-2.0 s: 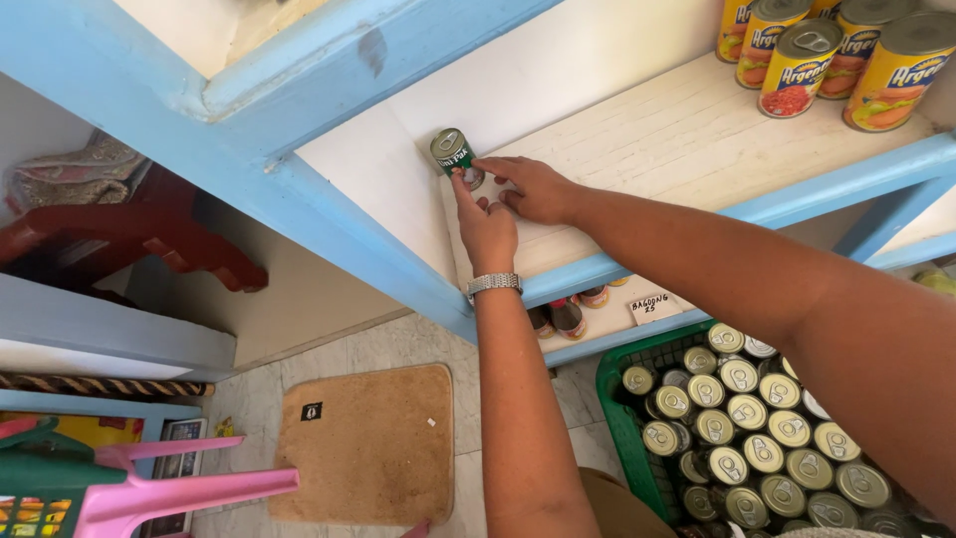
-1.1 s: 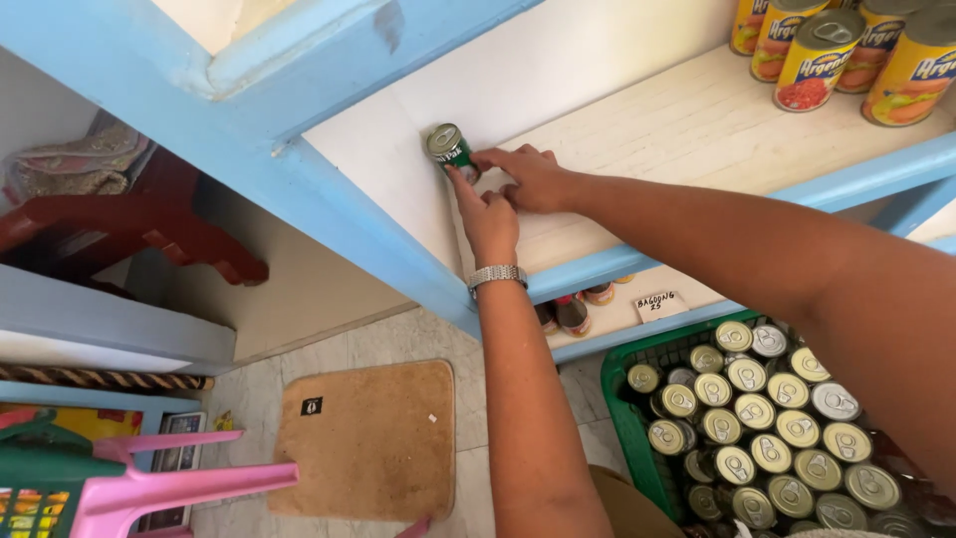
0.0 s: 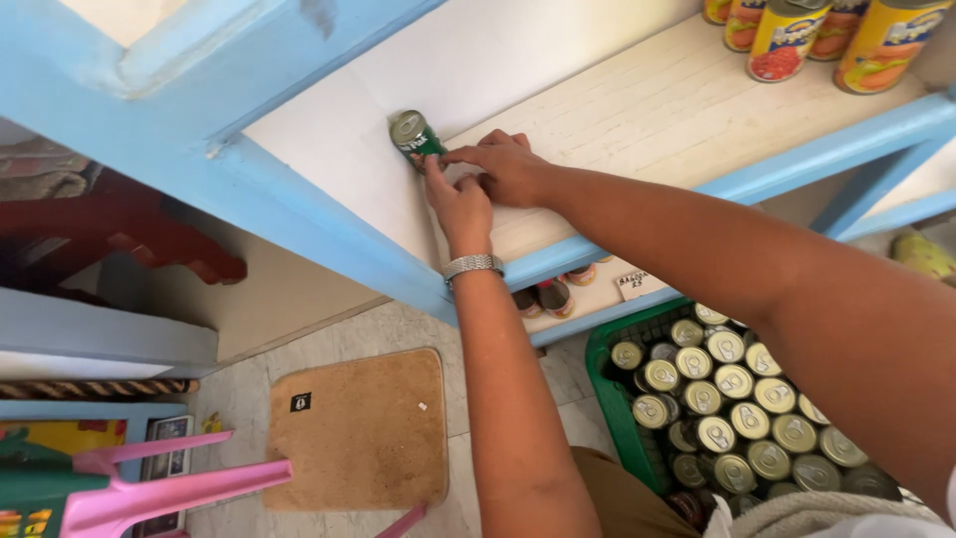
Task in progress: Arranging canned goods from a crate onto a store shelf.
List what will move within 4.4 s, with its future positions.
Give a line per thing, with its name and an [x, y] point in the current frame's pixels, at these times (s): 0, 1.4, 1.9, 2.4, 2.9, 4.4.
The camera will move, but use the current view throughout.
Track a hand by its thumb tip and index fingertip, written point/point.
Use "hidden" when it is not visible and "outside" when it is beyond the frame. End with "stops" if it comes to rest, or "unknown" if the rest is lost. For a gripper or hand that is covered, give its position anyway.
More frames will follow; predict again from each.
green Uni-Pak can with pale picture: [418, 140] hidden hidden [419, 175] stops
red Uni-Pak can: hidden [680, 485] [650, 493] [646, 492] [649, 461] [712, 252]
left hand: [463, 175]/[430, 153] [695, 383]/[710, 374] [645, 517]/[624, 472] [642, 519]/[626, 473] [638, 482]/[630, 458] [706, 300]/[648, 232]
right hand: [476, 184]/[442, 162] [814, 433]/[776, 419] [781, 459]/[720, 451] [745, 445]/[697, 439] [743, 438]/[703, 430] [716, 298]/[686, 258]

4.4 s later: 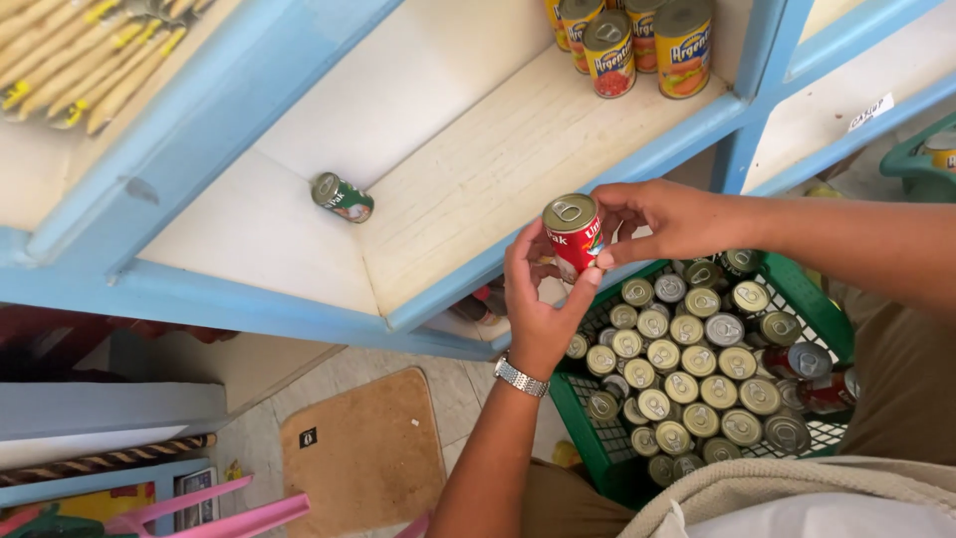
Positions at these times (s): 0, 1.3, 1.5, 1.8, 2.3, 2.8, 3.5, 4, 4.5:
red Uni-Pak can: [577, 233] [585, 121] [584, 115] [581, 106] [579, 105] [570, 91] [571, 66] [569, 54] [554, 50]
left hand: [595, 272]/[539, 221] [584, 158]/[544, 107] [584, 159]/[549, 121] [583, 153]/[563, 130] [581, 156]/[554, 131] [577, 162]/[553, 122] [582, 142]/[564, 103] [589, 127]/[569, 87] [571, 118]/[546, 75]
right hand: [605, 269]/[580, 237] [604, 149]/[602, 109] [608, 144]/[614, 108] [608, 148]/[610, 124] [602, 151]/[602, 128] [601, 152]/[587, 113] [578, 145]/[571, 102] [563, 136]/[573, 92] [556, 116]/[566, 81]

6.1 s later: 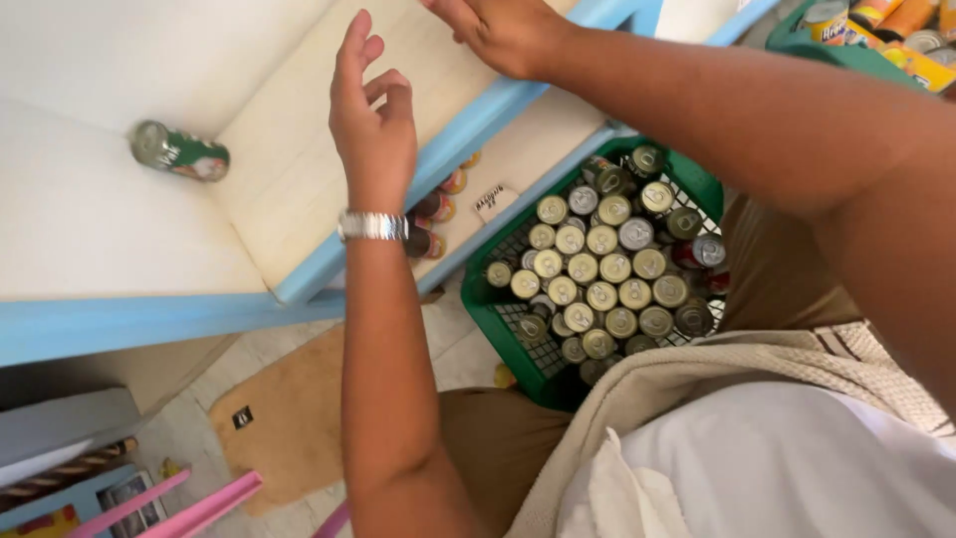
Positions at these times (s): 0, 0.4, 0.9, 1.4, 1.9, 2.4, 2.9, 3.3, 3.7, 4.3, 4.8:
green Uni-Pak sardine can: [533, 327] [533, 327] [533, 327] [533, 308] [527, 297] [543, 263] [468, 239] [370, 218] [243, 204] [204, 206] [197, 204]
left hand: [406, 87]/[363, 23] [484, 192]/[489, 160] [511, 251]/[512, 228] [544, 332]/[507, 306] [536, 313]/[509, 301] [539, 267]/[516, 278] [510, 248]/[488, 191] [456, 211]/[414, 171] [326, 207]/[275, 173] [275, 217]/[220, 190] [271, 213]/[187, 208]
right hand: [431, 5]/[436, 10] [475, 100]/[453, 68] [592, 213]/[558, 210] [611, 256]/[577, 251] [601, 264]/[568, 261] [579, 275]/[538, 250] [550, 240]/[512, 203] [484, 206]/[444, 153] [352, 193]/[319, 130] [292, 198]/[270, 151] [285, 197]/[250, 146]

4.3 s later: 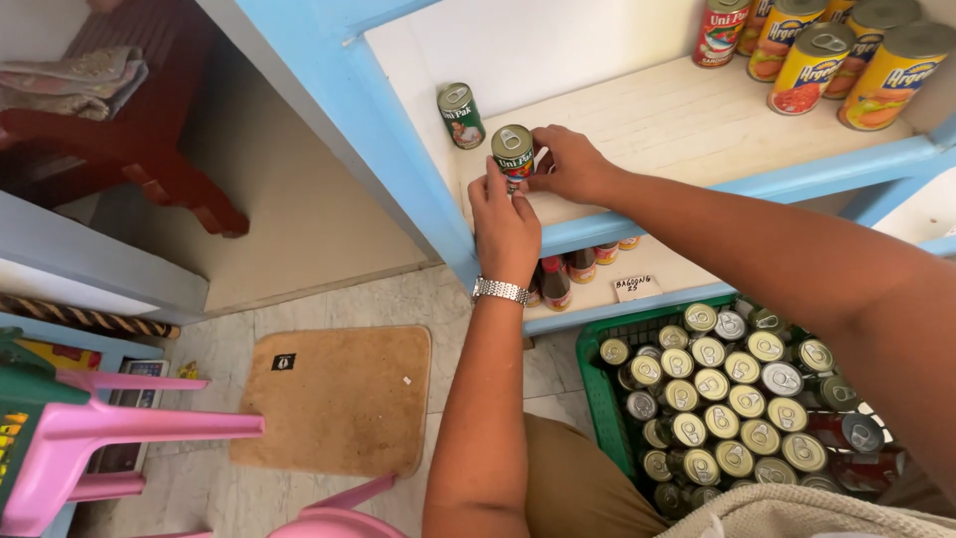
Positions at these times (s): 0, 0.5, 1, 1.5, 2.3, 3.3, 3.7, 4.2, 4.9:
green Uni-Pak sardine can: [514, 155] [502, 154] [487, 145] [474, 140] [470, 142] [477, 134] stops
green Uni-Pak sardine can: [644, 371] [644, 371] [644, 371] [644, 371] [644, 371] [644, 371] [644, 371] [660, 344] [673, 312]
left hand: [517, 194]/[491, 157] [520, 189]/[464, 156] [514, 188]/[471, 149] [514, 181]/[466, 145] [518, 176]/[469, 144] [610, 224]/[606, 216] [679, 321]/[684, 302] [655, 363]/[664, 329] [673, 307]/[649, 290]
right hand: [522, 189]/[522, 149] [516, 186]/[511, 139] [524, 172]/[506, 143] [526, 178]/[492, 135] [522, 182]/[497, 133] [734, 334]/[680, 318] [723, 348]/[683, 329] [742, 352]/[684, 344] [701, 332]/[683, 302]

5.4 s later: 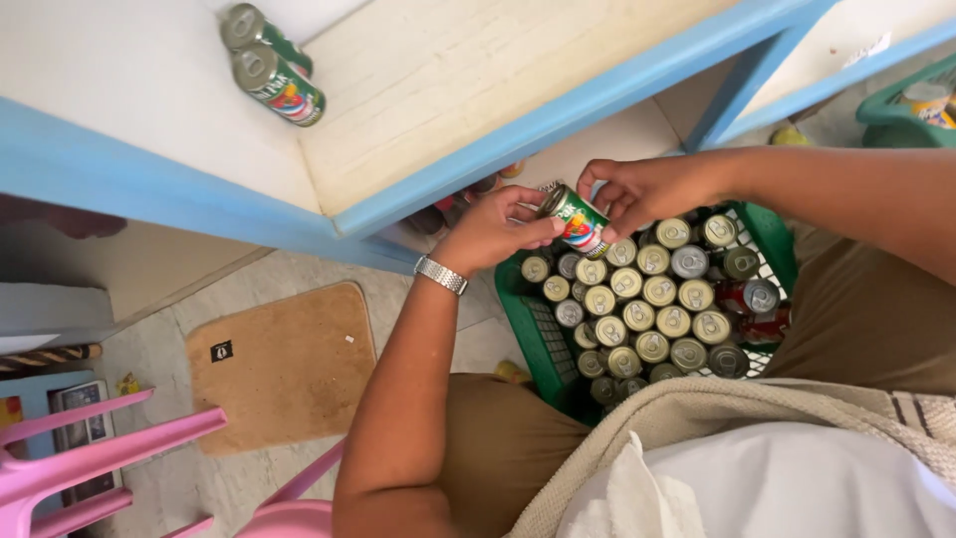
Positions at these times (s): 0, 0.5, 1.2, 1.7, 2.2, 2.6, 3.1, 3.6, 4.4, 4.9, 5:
green Uni-Pak sardine can: [577, 220] [567, 162] [385, 100] [345, 109] [326, 117] [308, 117] [290, 120] [296, 122] [305, 119] stops
left hand: [557, 227]/[551, 206] [552, 180]/[533, 129] [388, 124]/[341, 92] [395, 141]/[328, 98] [392, 140]/[302, 103] [380, 147]/[286, 105] [372, 146]/[263, 114] [377, 158]/[322, 114] [583, 233]/[610, 224] [578, 254]/[603, 247] [578, 254]/[602, 244]
right hand: [607, 242]/[583, 209] [601, 206]/[571, 155] [419, 135]/[405, 73] [385, 139]/[365, 84] [392, 135]/[358, 105] [382, 145]/[329, 102] [396, 157]/[316, 115] [380, 144]/[331, 87] [639, 215]/[598, 209] [621, 227]/[592, 220] [621, 229]/[593, 220]

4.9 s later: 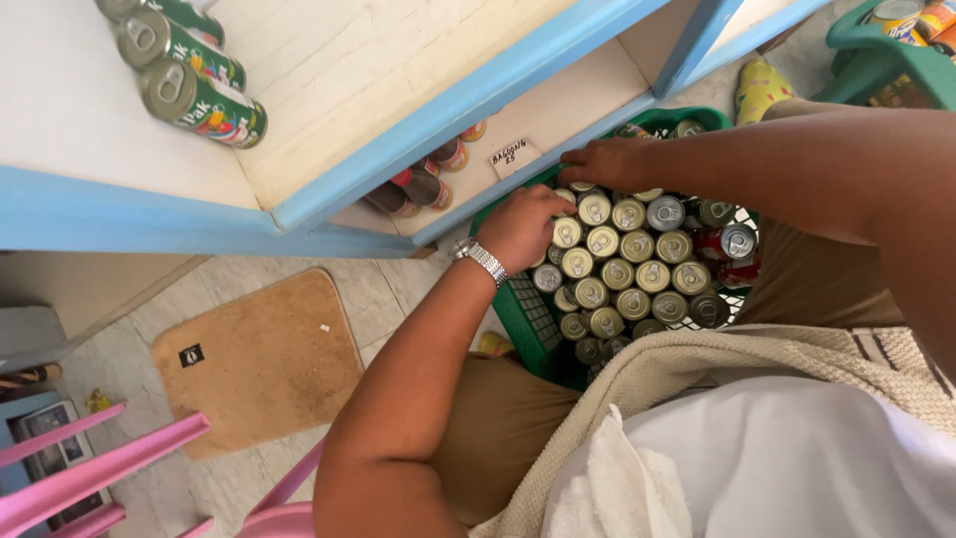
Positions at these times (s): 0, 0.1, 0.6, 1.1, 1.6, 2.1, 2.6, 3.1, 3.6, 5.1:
green Uni-Pak sardine can: [583, 182] [583, 182] [562, 190] [557, 206] [548, 189] [485, 142] [305, 92] [310, 100] [274, 108] [212, 148]
left hand: [547, 222]/[573, 212] [546, 222]/[571, 208] [545, 227]/[562, 176] [563, 210]/[548, 168] [545, 186]/[524, 146] [493, 152]/[450, 78] [336, 116]/[300, 59] [331, 122]/[303, 71] [290, 156]/[266, 80] [331, 160]/[300, 78]
right hand: [592, 185]/[561, 181] [593, 187]/[563, 181] [584, 202]/[545, 170] [560, 195]/[542, 153] [585, 196]/[553, 168] [543, 151]/[501, 106] [387, 111]/[349, 38] [381, 109]/[349, 48] [365, 103]/[330, 70] [356, 149]/[312, 117]

